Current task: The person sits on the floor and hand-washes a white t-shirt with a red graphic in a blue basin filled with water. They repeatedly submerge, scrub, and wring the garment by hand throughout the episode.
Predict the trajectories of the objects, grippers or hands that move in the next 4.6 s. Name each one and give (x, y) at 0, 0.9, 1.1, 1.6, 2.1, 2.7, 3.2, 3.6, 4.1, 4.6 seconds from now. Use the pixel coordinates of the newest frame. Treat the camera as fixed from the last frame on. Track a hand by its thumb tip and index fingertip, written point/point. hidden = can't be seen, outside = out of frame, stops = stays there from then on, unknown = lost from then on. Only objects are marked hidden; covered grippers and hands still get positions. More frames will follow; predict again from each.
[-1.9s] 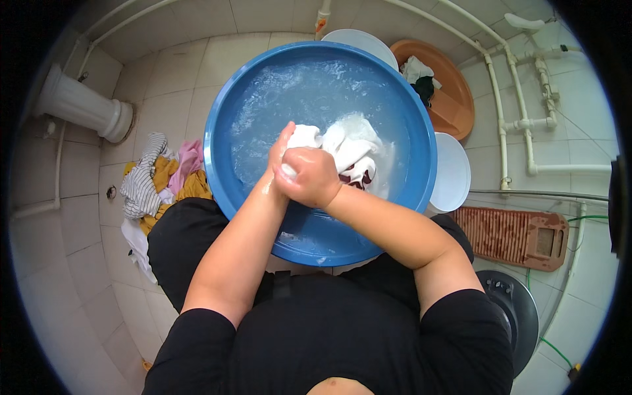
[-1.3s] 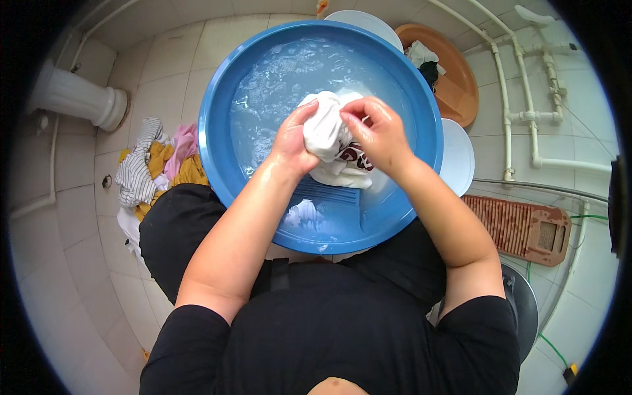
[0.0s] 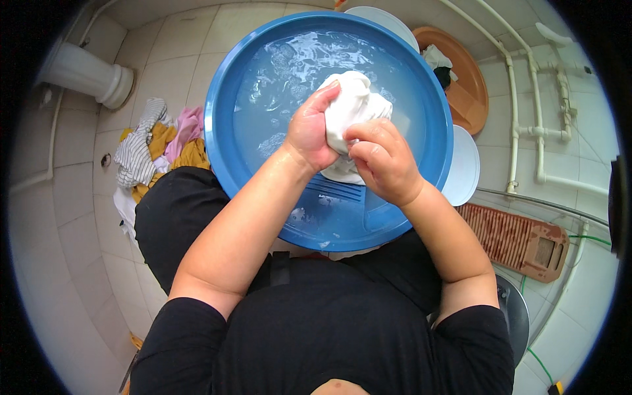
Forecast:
white t-shirt with red graphic: (352, 117) (349, 113) (349, 115) (349, 117) (349, 115) (349, 119) (331, 125) (325, 122) (329, 131) (341, 134)
left hand: (334, 84)/(361, 80) (329, 83)/(358, 79) (329, 83)/(358, 79) (332, 85)/(362, 81) (330, 84)/(361, 79) (326, 82)/(361, 78) (298, 106)/(276, 95) (287, 79)/(308, 77) (296, 92)/(314, 95) (312, 120)/(300, 107)
right hand: (355, 158)/(354, 151) (354, 156)/(348, 149) (357, 158)/(351, 151) (354, 161)/(349, 154) (352, 161)/(348, 154) (352, 148)/(369, 130) (345, 108)/(351, 107) (321, 106)/(322, 89) (321, 89)/(328, 83) (366, 101)/(375, 96)

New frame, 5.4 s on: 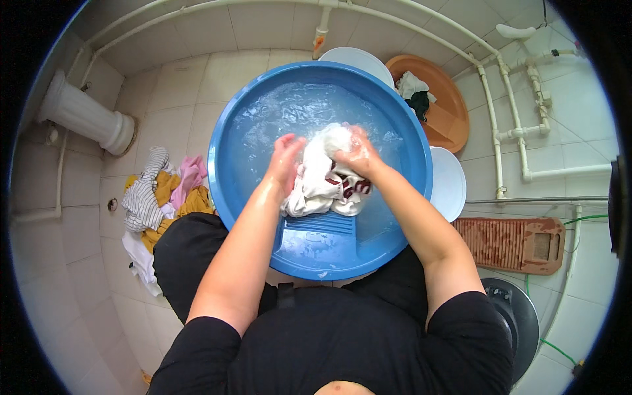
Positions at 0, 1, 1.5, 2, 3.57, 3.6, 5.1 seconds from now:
white t-shirt with red graphic: (326, 174) (323, 179) (342, 171) (324, 192) (313, 200) (315, 194) (323, 189)
left hand: (303, 137)/(296, 136) (283, 145)/(288, 144) (298, 137)/(312, 138) (300, 134)/(323, 144) (306, 139)/(326, 147) (308, 139)/(326, 146) (305, 134)/(318, 141)
right hand: (332, 151)/(337, 134) (330, 146)/(347, 140) (285, 189)/(294, 178) (305, 149)/(317, 142) (291, 174)/(295, 161) (296, 160)/(302, 150) (319, 130)/(323, 133)

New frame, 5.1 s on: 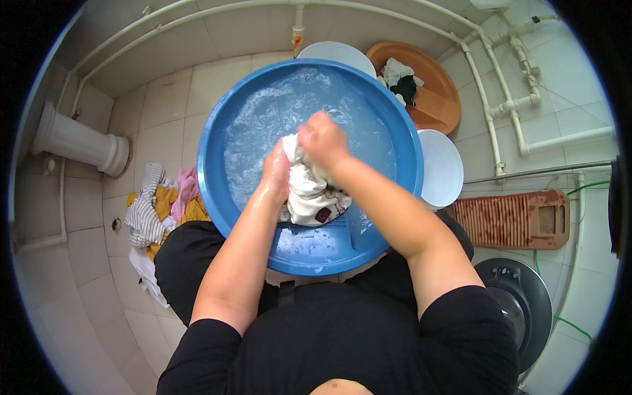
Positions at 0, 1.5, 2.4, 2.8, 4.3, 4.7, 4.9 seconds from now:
white t-shirt with red graphic: (312, 186) (301, 170) (310, 169) (305, 177) (299, 163) (317, 177) (318, 176)
left hand: (288, 135)/(302, 139) (269, 124)/(294, 126) (274, 134)/(295, 133) (273, 134)/(292, 137) (268, 133)/(295, 133) (309, 139)/(305, 134) (318, 149)/(297, 122)
right hand: (301, 129)/(306, 130) (303, 149)/(304, 129) (315, 126)/(326, 118) (293, 152)/(294, 138) (271, 193)/(272, 175) (324, 134)/(333, 127) (318, 145)/(322, 138)

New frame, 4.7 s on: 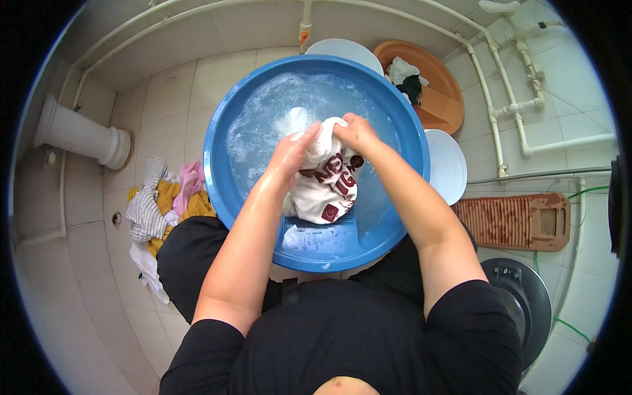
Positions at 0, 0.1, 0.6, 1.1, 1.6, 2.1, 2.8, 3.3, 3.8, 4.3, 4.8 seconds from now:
white t-shirt with red graphic: (323, 173) (324, 172) (303, 160) (317, 157) (313, 174) (317, 180) (310, 158) (298, 158) (310, 189) (319, 166) (316, 165)
left hand: (316, 135)/(311, 130) (325, 145)/(304, 118) (274, 122)/(300, 113) (283, 129)/(311, 127) (283, 120)/(311, 125) (298, 134)/(315, 137) (261, 135)/(285, 124) (265, 125)/(302, 125) (283, 134)/(307, 135) (284, 132)/(311, 132) (284, 133)/(309, 131)
right hand: (330, 130)/(338, 124) (326, 141)/(328, 134) (331, 165)/(324, 142) (350, 122)/(359, 117) (301, 157)/(308, 147) (298, 126)/(309, 133) (338, 147)/(346, 144) (281, 169)/(286, 153) (290, 144)/(297, 148) (356, 142)/(355, 130) (348, 144)/(350, 137)

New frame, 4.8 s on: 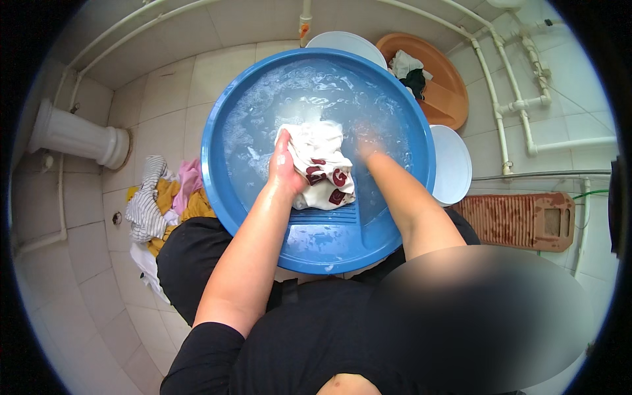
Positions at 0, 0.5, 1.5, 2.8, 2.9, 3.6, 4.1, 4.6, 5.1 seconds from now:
right hand: (353, 140)/(356, 133) (358, 135)/(360, 127) (367, 183)/(367, 172) (301, 146)/(301, 140) (295, 145)/(296, 139) (359, 148)/(365, 143) (367, 205)/(368, 199) (370, 158)/(370, 149) (362, 126)/(361, 116)

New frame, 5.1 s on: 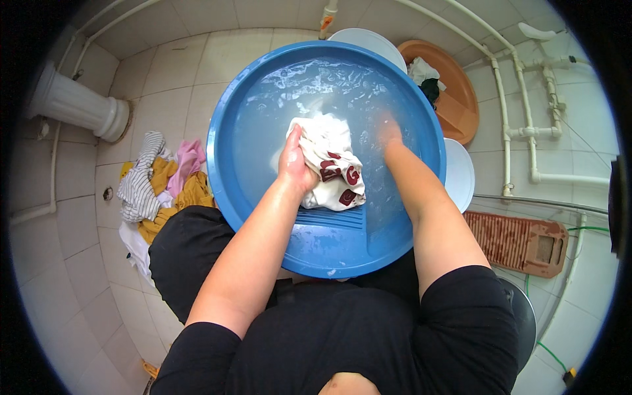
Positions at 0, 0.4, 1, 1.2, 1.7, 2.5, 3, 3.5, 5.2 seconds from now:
left hand: (297, 124)/(322, 122) (297, 123)/(323, 121) (297, 123)/(322, 121) (298, 126)/(322, 122) (299, 135)/(317, 129) (293, 147)/(308, 141) (301, 143)/(310, 140) (291, 130)/(321, 123) (315, 137)/(330, 135)
right hand: (372, 127)/(372, 117) (369, 193)/(366, 185) (378, 165)/(379, 153) (366, 129)/(368, 124) (306, 110)/(308, 108) (282, 133)/(287, 130) (299, 129)/(299, 121) (348, 119)/(333, 126) (357, 148)/(368, 139)

